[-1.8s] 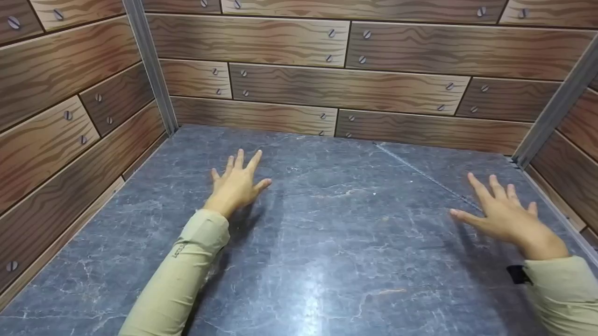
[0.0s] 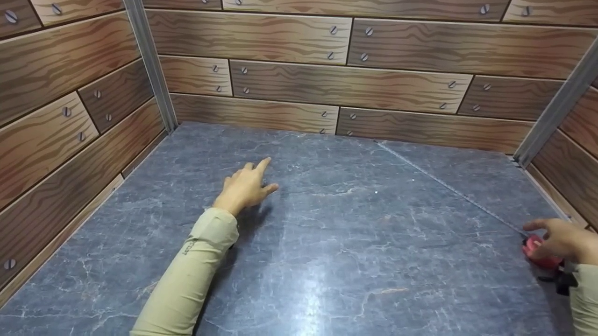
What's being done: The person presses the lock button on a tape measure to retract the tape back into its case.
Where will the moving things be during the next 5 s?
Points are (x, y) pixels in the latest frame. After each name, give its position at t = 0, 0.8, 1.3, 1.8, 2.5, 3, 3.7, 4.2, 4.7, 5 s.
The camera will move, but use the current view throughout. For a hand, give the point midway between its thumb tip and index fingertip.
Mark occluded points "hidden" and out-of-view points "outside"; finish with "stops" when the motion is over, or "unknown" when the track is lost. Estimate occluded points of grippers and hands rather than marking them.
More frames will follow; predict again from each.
red tape measure: hidden hidden (496, 240) (480, 238) (458, 237) (458, 234) (471, 224) (477, 225) (478, 224) (473, 222)
left hand: (284, 177) (284, 180) (283, 185) (284, 190) (271, 205) (259, 204) (249, 183) (245, 176) (247, 176) (250, 177)

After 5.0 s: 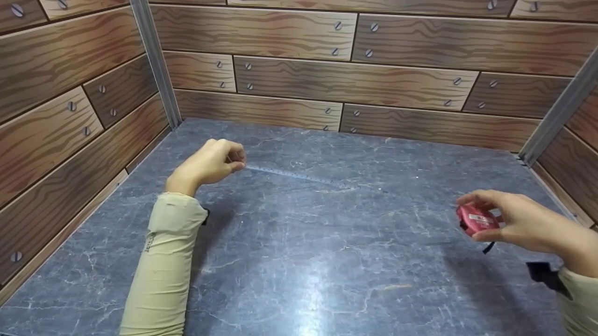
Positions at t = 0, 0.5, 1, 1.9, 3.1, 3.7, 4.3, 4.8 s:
red tape measure: (477, 219) (479, 219) (476, 214) (470, 209) (466, 209) stops
left hand: (254, 173) (257, 175) (260, 177) (265, 179) (270, 181) (272, 182) stops
right hand: (465, 224) (468, 225) (467, 219) (462, 214) (458, 213) stops

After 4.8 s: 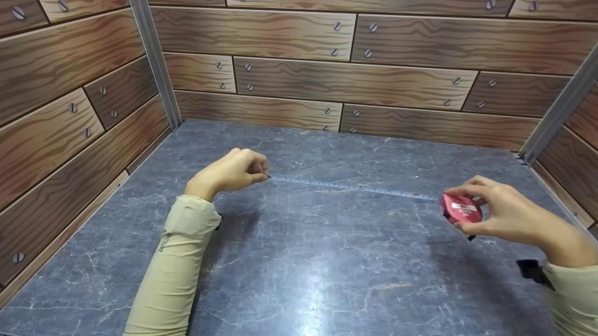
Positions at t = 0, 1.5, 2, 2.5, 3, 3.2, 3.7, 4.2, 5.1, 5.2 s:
left hand: (276, 184) (282, 187) (285, 189) (286, 189) (288, 190) (288, 190) (290, 191) stops

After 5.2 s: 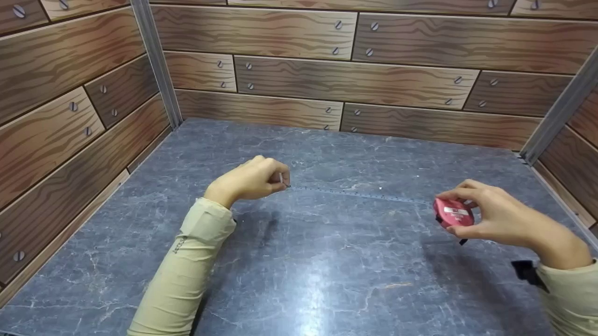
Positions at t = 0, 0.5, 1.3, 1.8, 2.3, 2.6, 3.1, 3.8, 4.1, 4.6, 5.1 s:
red tape measure: (453, 213) (453, 215) (445, 217) (441, 217) (434, 216) (432, 216) (429, 217) (420, 216) (416, 214) (410, 214) (404, 214)
left hand: (294, 192) (296, 191) (297, 191) (297, 192) (299, 194) (298, 195) (303, 196) stops
right hand: (448, 218) (446, 220) (439, 224) (435, 224) (428, 222) (427, 222) (422, 224) (415, 222) (410, 220) (404, 221) (399, 221)

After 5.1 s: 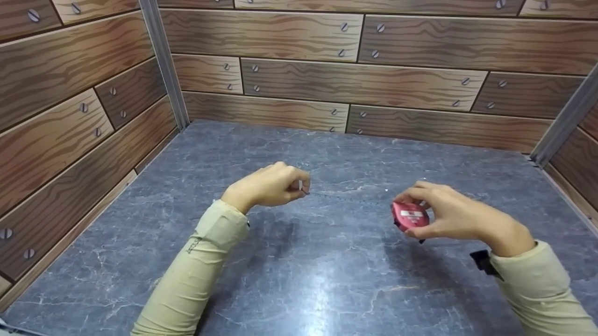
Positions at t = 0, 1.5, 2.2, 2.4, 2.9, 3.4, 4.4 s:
red tape measure: (410, 216) (411, 217) (410, 217) (410, 217) (408, 217) (406, 220) (399, 223)
left hand: (313, 198) (334, 203) (348, 204) (351, 205) (355, 208) (358, 213) (359, 214)
right hand: (406, 223) (404, 223) (404, 223) (404, 223) (402, 223) (400, 225) (394, 230)

